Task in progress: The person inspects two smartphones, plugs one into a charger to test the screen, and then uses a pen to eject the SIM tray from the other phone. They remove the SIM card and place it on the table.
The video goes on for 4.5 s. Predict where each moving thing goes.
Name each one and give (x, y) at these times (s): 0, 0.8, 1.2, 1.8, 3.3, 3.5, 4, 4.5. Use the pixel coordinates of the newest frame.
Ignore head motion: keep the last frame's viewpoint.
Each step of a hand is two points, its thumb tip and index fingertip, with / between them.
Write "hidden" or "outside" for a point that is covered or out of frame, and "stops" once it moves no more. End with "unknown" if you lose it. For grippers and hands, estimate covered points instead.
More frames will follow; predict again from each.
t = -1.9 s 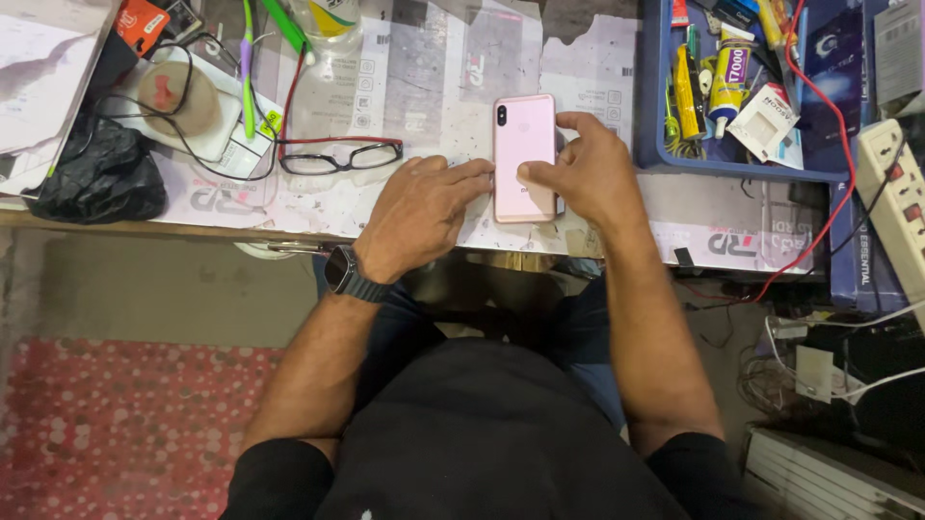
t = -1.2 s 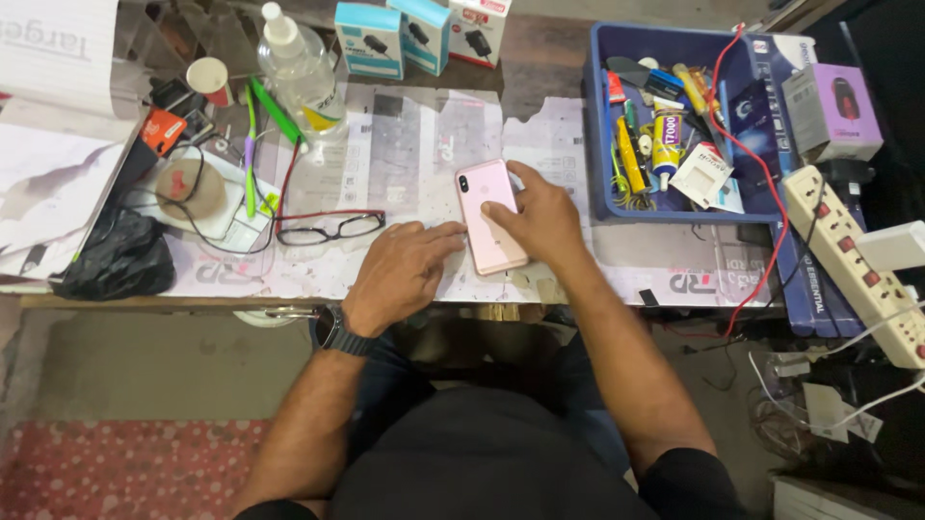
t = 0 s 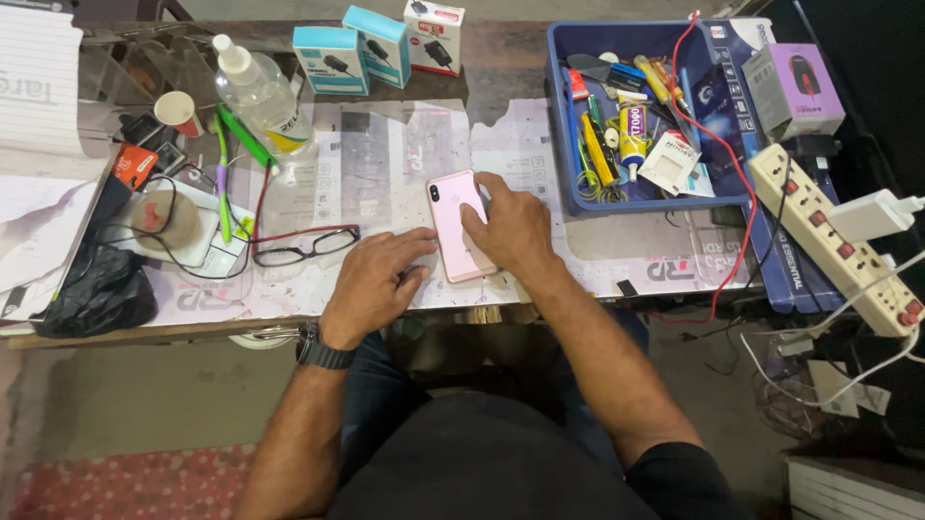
left hand: (422, 272)/(429, 249) (419, 271)/(424, 249) (405, 274)/(413, 248) (406, 271)/(414, 245) (431, 257)/(433, 231) (430, 257)/(433, 232) (418, 268)/(423, 244) (416, 265)/(422, 240)
right hand: (464, 210)/(478, 178) (456, 210)/(468, 180) (447, 211)/(457, 183) (448, 210)/(458, 184) (462, 208)/(470, 182) (461, 210)/(469, 183) (454, 226)/(464, 193) (454, 213)/(461, 183)

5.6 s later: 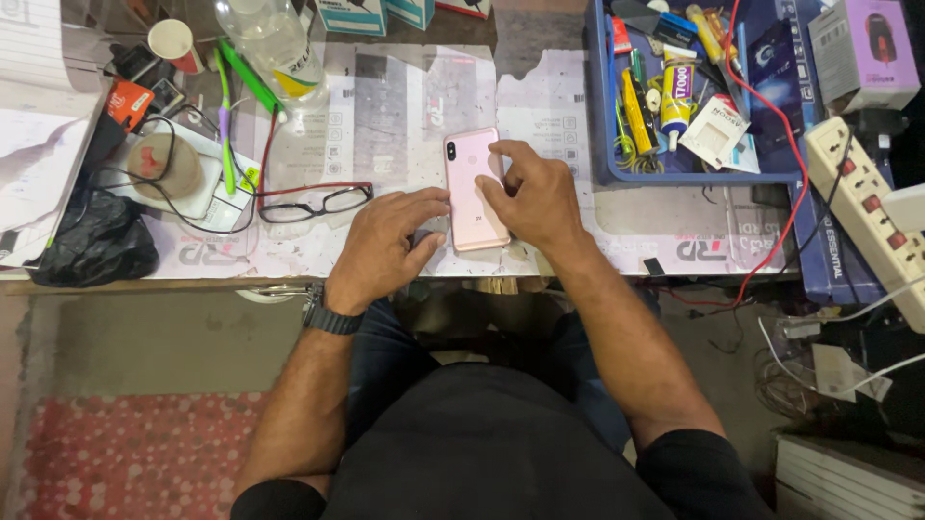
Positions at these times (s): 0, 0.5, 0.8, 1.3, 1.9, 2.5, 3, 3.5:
red and black eyeglasses: (315, 204) (315, 204) (315, 204) (315, 204) (267, 222) (346, 249) (414, 278) (445, 278)
left hand: (437, 242)/(444, 213) (436, 248)/(442, 216) (435, 249)/(442, 218) (407, 243)/(407, 228) (217, 252)/(191, 242) (269, 254)/(281, 244) (336, 306)/(353, 290) (372, 313)/(370, 298)
right hand: (482, 181)/(493, 152) (483, 177)/(492, 160) (483, 178)/(493, 160) (466, 165)/(472, 147) (314, 213)/(299, 189) (396, 293)/(387, 245) (455, 293)/(456, 273) (492, 285)/(502, 271)

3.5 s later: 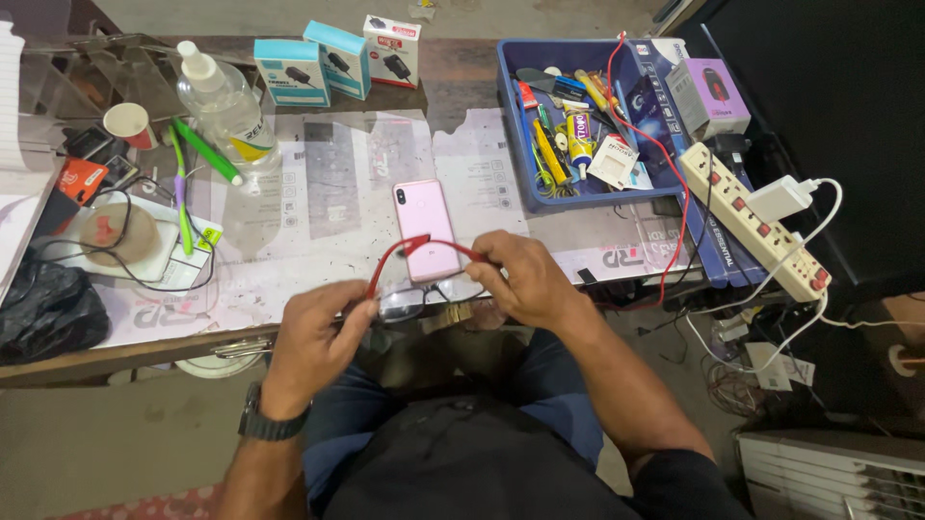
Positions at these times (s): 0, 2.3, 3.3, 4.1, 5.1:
pink smartphone: (426, 228) (426, 228) (422, 217) (413, 165) (402, 168)
left hand: (372, 303)/(369, 292) (430, 466)/(430, 451) (409, 267)/(396, 242) (404, 111)/(409, 110) (394, 112)/(403, 109)
right hand: (472, 267)/(478, 254) (546, 420)/(581, 367) (429, 224)/(430, 219) (426, 212)/(410, 203) (424, 151)/(389, 161)

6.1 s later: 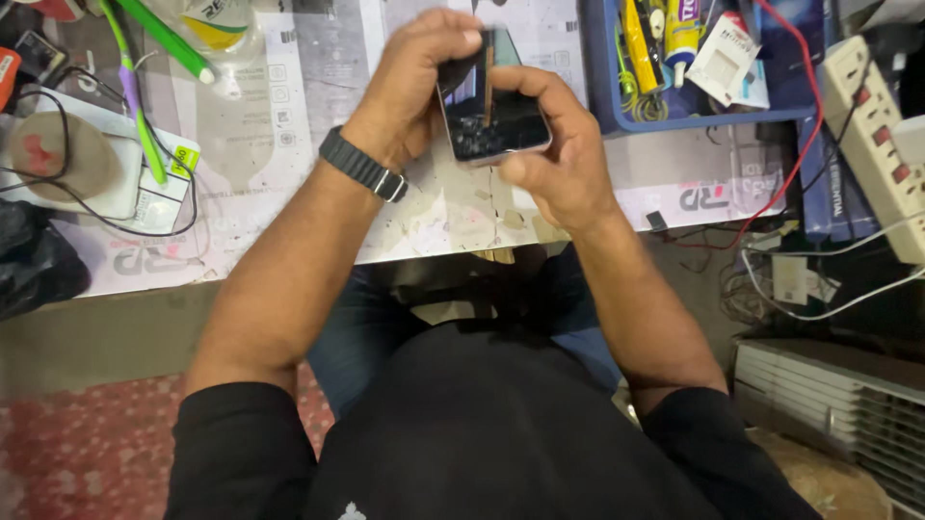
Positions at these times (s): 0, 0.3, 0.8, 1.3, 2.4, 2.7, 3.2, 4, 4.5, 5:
pink smartphone: (488, 98) (504, 98) (502, 101) (488, 89) (506, 123) (511, 124) (517, 117) (513, 120) (510, 120) (479, 153)
white charging cable: (809, 254) (809, 254) (809, 254) (809, 254) (809, 254) (796, 283) (791, 277) (776, 273) (776, 273) (812, 305)
left hand: (471, 36)/(483, 32) (488, 61)/(491, 72) (487, 62)/(491, 69) (470, 37)/(499, 53) (515, 101)/(525, 115) (525, 101)/(533, 111) (526, 104)/(535, 108) (523, 102)/(536, 103) (529, 92)/(541, 99) (484, 135)/(449, 134)
right hand: (501, 154)/(495, 80) (508, 117)/(505, 83) (517, 123)/(507, 89) (490, 149)/(497, 101) outside outside (888, 286)/(912, 278) (918, 193)/outside outside outside

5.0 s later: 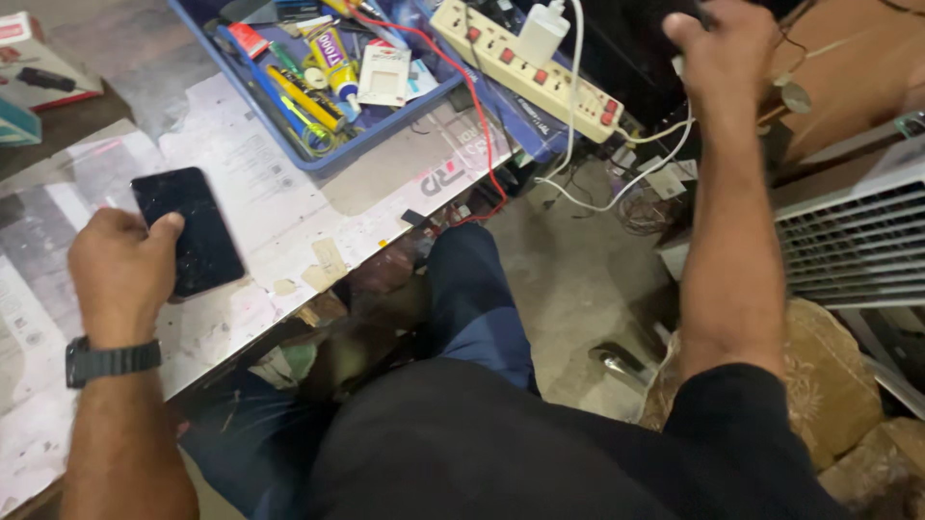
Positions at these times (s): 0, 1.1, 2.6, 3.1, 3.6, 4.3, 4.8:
black smartphone with cracked screen: (694, 12) (300, 203) (324, 206) (326, 208) (317, 206) (324, 210) (321, 212)
white charging cable: (564, 188) (533, 170) (535, 175) (533, 177) (515, 193) stops
left hand: (178, 214)/(143, 231) (215, 207)/(301, 151) (236, 204)/(339, 154) (241, 204)/(346, 158) (225, 186)/(307, 162) (236, 191)/(317, 163) (239, 193)/(316, 167)
right hand: (672, 19)/outside (379, 251)/(384, 243) (419, 242)/(424, 224) (415, 246)/(413, 221) (387, 270)/(395, 253) (375, 272)/(370, 273) (382, 265)/(386, 282)

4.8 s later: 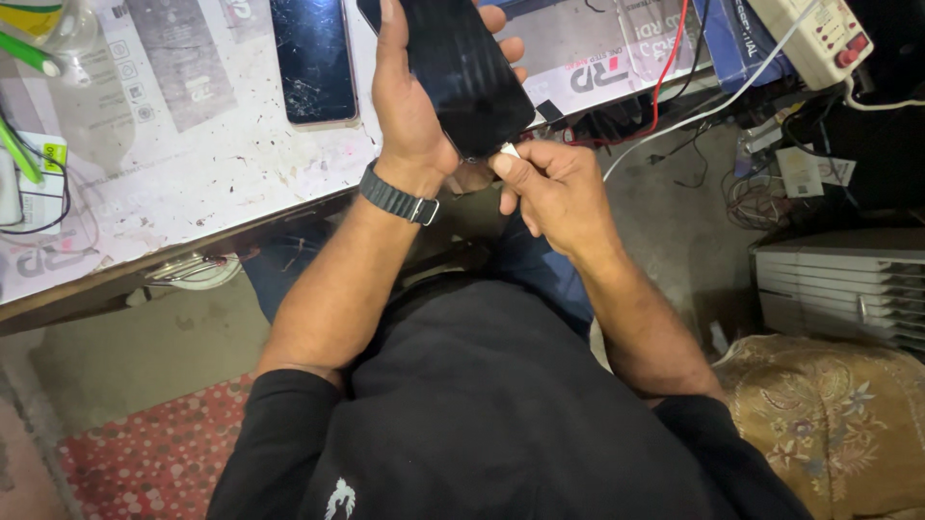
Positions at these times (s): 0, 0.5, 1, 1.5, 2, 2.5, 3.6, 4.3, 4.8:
black smartphone with cracked screen: (458, 68) (463, 73) (466, 69) (473, 44) (469, 38) (465, 40) (465, 39) (466, 43) (471, 50)
left hand: (379, 9)/(471, 6) (403, 22)/(479, 16) (396, 18)/(485, 9) outside outside outside outside outside outside/(488, 2)
right hand: (501, 157)/(496, 178) (509, 159)/(506, 181) (508, 162)/(502, 152) (511, 150)/(501, 126) (506, 140)/(497, 118) stops

